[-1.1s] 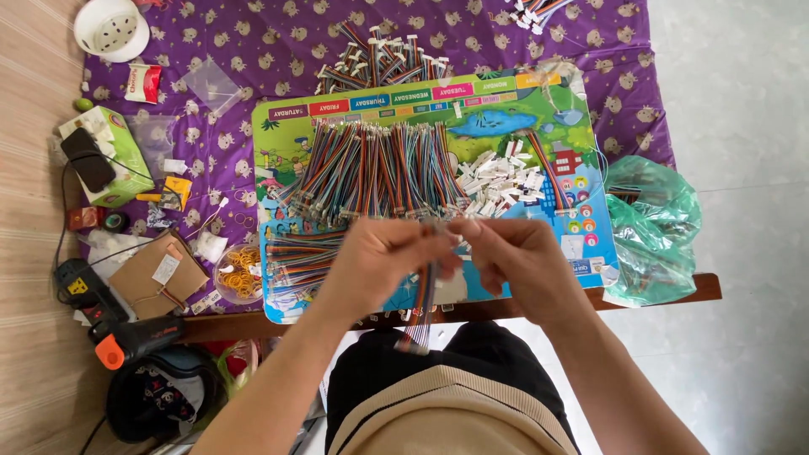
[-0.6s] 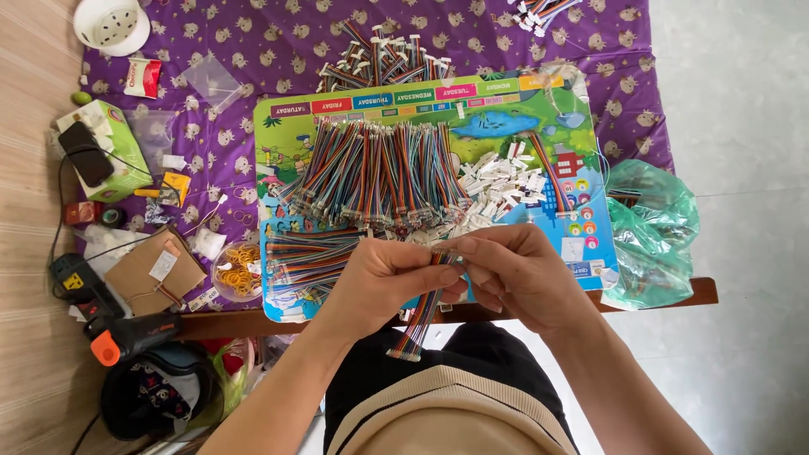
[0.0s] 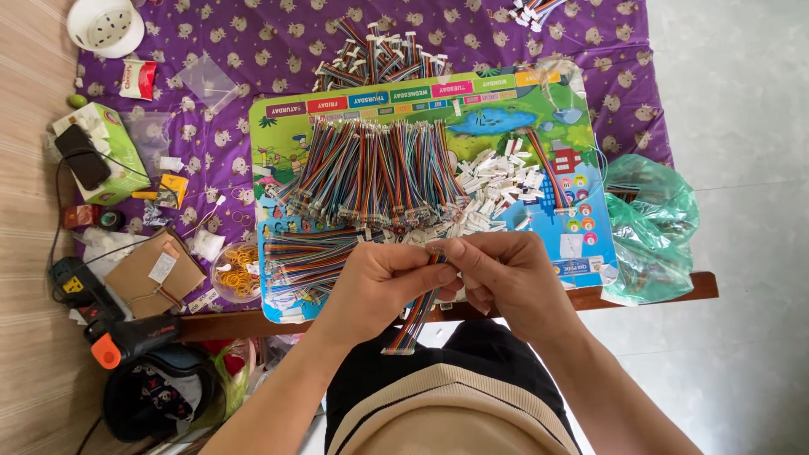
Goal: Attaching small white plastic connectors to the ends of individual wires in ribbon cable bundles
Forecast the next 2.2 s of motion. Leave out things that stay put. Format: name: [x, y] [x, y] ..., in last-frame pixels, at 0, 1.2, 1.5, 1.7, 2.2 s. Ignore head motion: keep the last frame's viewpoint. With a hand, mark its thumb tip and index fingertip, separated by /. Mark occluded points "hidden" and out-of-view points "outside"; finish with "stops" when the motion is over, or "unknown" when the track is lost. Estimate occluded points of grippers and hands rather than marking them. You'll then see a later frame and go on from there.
multicolored ribbon cable: [420, 303] [404, 325] [394, 331] [391, 338] [380, 347]
small white plastic connector: hidden [453, 270] [434, 290] [440, 304] [450, 315]
left hand: [458, 274]/[457, 288] [449, 313]/[452, 312] [438, 322]/[445, 321] [444, 336]/[445, 341] [441, 348]/[437, 352]
right hand: [451, 246]/[438, 248] [460, 288]/[443, 252] [446, 304]/[432, 289] [450, 315]/[437, 302] [465, 328]/[451, 308]

